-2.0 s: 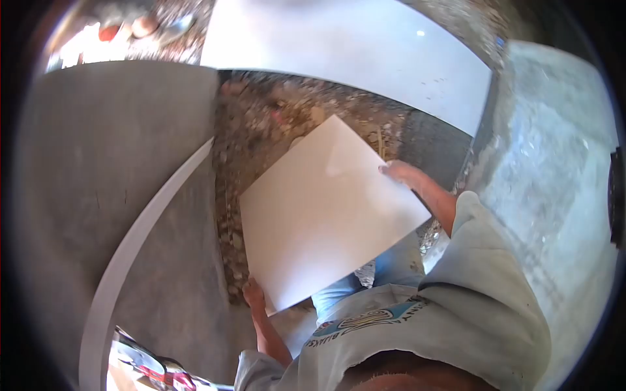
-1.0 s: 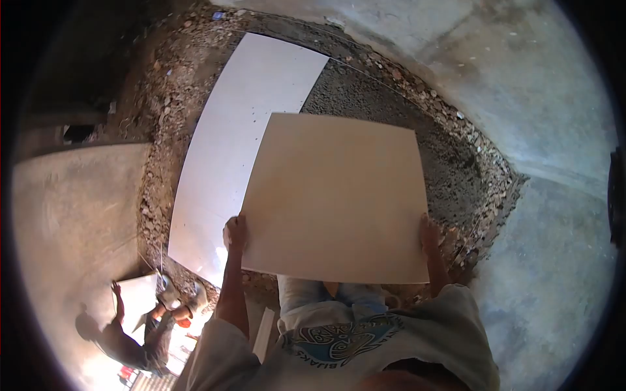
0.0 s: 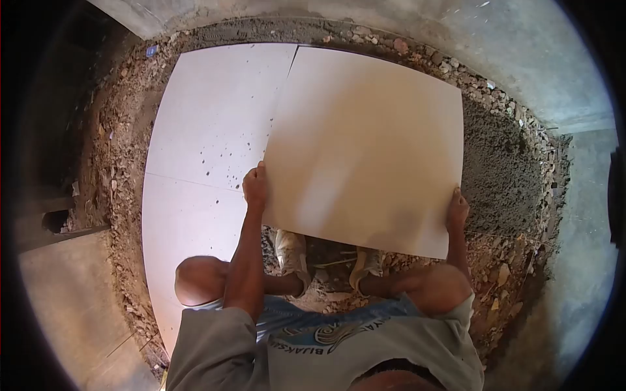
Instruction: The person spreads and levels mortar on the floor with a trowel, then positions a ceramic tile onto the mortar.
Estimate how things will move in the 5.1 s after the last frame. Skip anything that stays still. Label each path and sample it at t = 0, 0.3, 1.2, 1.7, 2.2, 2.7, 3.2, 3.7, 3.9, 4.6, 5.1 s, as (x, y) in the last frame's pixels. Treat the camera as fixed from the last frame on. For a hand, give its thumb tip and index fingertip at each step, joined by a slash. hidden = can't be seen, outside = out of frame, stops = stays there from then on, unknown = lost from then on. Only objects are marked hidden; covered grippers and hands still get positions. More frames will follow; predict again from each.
large square cream ceramic tile: (367, 147) (360, 134) (358, 137) (359, 137) (361, 144) (365, 142) (359, 145) (358, 145) (360, 143) (361, 152) (357, 139)
left hand: (261, 161)/(264, 178) (262, 147)/(265, 162) (267, 145)/(269, 159) (270, 151)/(265, 150) (283, 196)/(284, 201) (285, 194)/(285, 199) (277, 193)/(281, 198) stops
right hand: (456, 188)/(451, 202) (448, 169)/(445, 185) (442, 164)/(436, 177) (439, 164)/(442, 177) (440, 164)/(446, 175) (438, 168)/(442, 174) (433, 171)/(443, 171) (437, 69)/(446, 54) outside (296, 95)/(309, 66) (286, 133)/(290, 107)

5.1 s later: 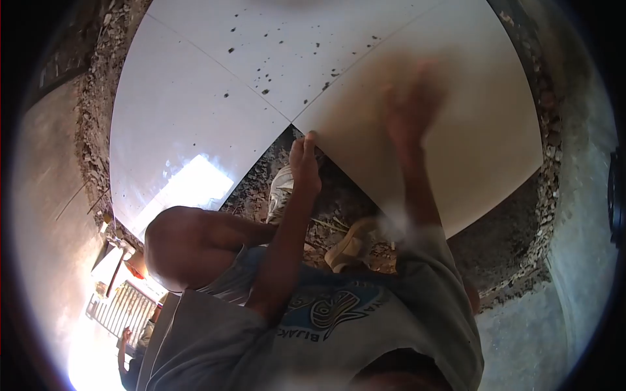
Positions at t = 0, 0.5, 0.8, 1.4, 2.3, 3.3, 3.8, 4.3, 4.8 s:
left hand: (311, 138)/(314, 143) (372, 120)/(360, 94) (373, 113)/(355, 79) (368, 114)/(357, 80) (402, 136)/(392, 78) (398, 137)/(384, 78) (399, 133)/(389, 76) (402, 133)/(391, 76) (425, 119)/(424, 61)
right hand: (389, 87)/(426, 65) (527, 123)/(565, 138) (458, 101)/(495, 99) (432, 132)/(458, 104) (470, 188)/(496, 191) (509, 140)/(546, 152) (529, 141)/(563, 153) (484, 140)/(511, 142) (495, 154)/(527, 161)

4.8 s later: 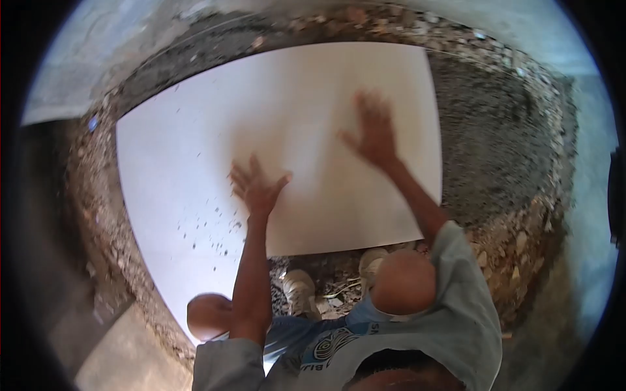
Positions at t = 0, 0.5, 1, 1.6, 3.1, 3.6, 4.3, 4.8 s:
left hand: (291, 179)/(250, 155) (289, 179)/(245, 157) (292, 186)/(251, 163) (286, 175)/(244, 155) (285, 208)/(243, 197) (273, 214)/(242, 209) (255, 250)/(271, 245) (215, 217)/(222, 222)
right hand: (341, 132)/(359, 96) (341, 117)/(359, 85) (339, 123)/(359, 93) (306, 163)/(310, 127) (305, 164)/(302, 133) (328, 168)/(334, 140) (441, 205)/(442, 213) (468, 202)/(456, 221)

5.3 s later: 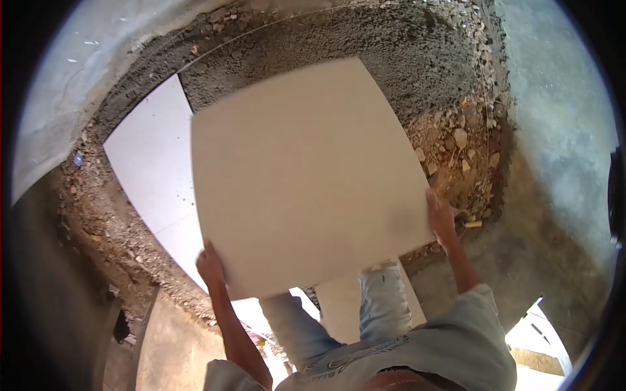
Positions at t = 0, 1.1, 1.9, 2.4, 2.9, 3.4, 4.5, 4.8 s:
large square cream ceramic tile: (305, 181) (297, 314) (388, 289) (382, 301) (394, 323) (404, 325) (409, 314) (409, 314)
left hand: (205, 239)/(215, 252) (167, 324)/(150, 319) (457, 277)/(463, 259) (435, 287)/(435, 281) (442, 313)/(442, 309) (439, 321)/(440, 313) (341, 365)/(321, 349) (313, 348)/(303, 328)
right hand: (429, 192)/(429, 202) (396, 349)/(382, 351) (351, 349)/(331, 351) (337, 342)/(326, 343) (345, 348)/(340, 345) (350, 352)/(345, 350) (383, 344)/(382, 337) (392, 322)/(387, 311)

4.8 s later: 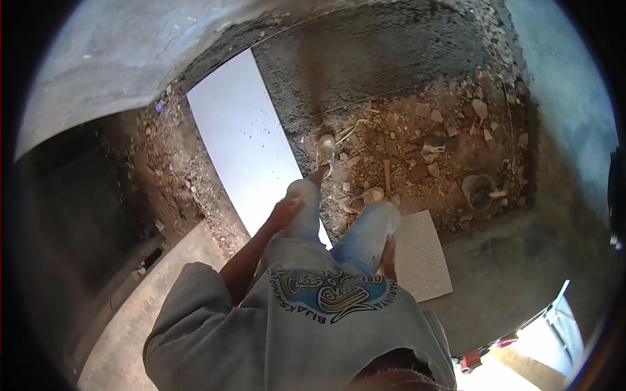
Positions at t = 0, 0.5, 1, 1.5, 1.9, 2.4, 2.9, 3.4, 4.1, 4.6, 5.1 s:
flat rectangular trowel: (439, 146) (439, 146) hidden hidden hidden hidden (405, 81) (301, 96) (354, 75) (371, 66) (315, 63)
left hand: (300, 206)/(299, 193) (238, 196)/(236, 196) (248, 135)/(241, 136) (289, 101)/(280, 92) (289, 113)/(280, 107) (264, 117)/(258, 113) (271, 113)/(261, 106) (274, 120)/(265, 108) (271, 120)/(264, 106) (275, 119)/(266, 103) (277, 118)/(265, 110)
right hand: (388, 236)/(388, 231) (417, 165)/(418, 169) (399, 153)/(400, 157) (404, 153)/(406, 156) (412, 154)/(413, 157) (423, 148)/(424, 149) (389, 85)/(390, 82) (296, 91)/(297, 90) (346, 70)/(343, 69) (365, 62)/(365, 62) (320, 58)/(316, 57)

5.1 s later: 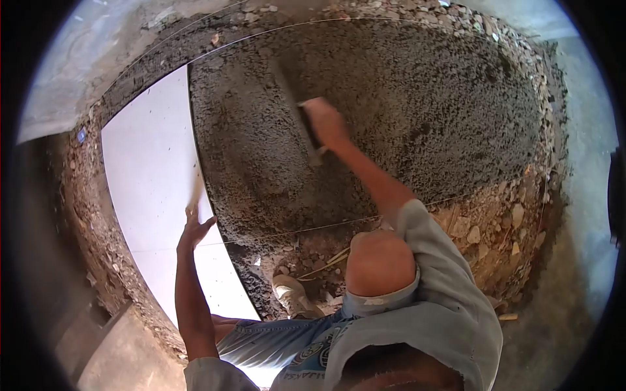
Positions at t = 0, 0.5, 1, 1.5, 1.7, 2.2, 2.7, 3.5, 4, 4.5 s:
flat rectangular trowel: (301, 115) (344, 156) (345, 118) (317, 107) (368, 96) (249, 96) (240, 102) (395, 86) (279, 181) (276, 190)
right hand: (316, 112)/(308, 106) (362, 144)/(354, 142) (364, 116)/(355, 115) (330, 100)/(330, 98) (372, 98)/(369, 95) (258, 85)/(259, 86) (244, 96)/(245, 96) (401, 86)/(399, 82) (295, 184)/(289, 181) (290, 186)/(287, 183)

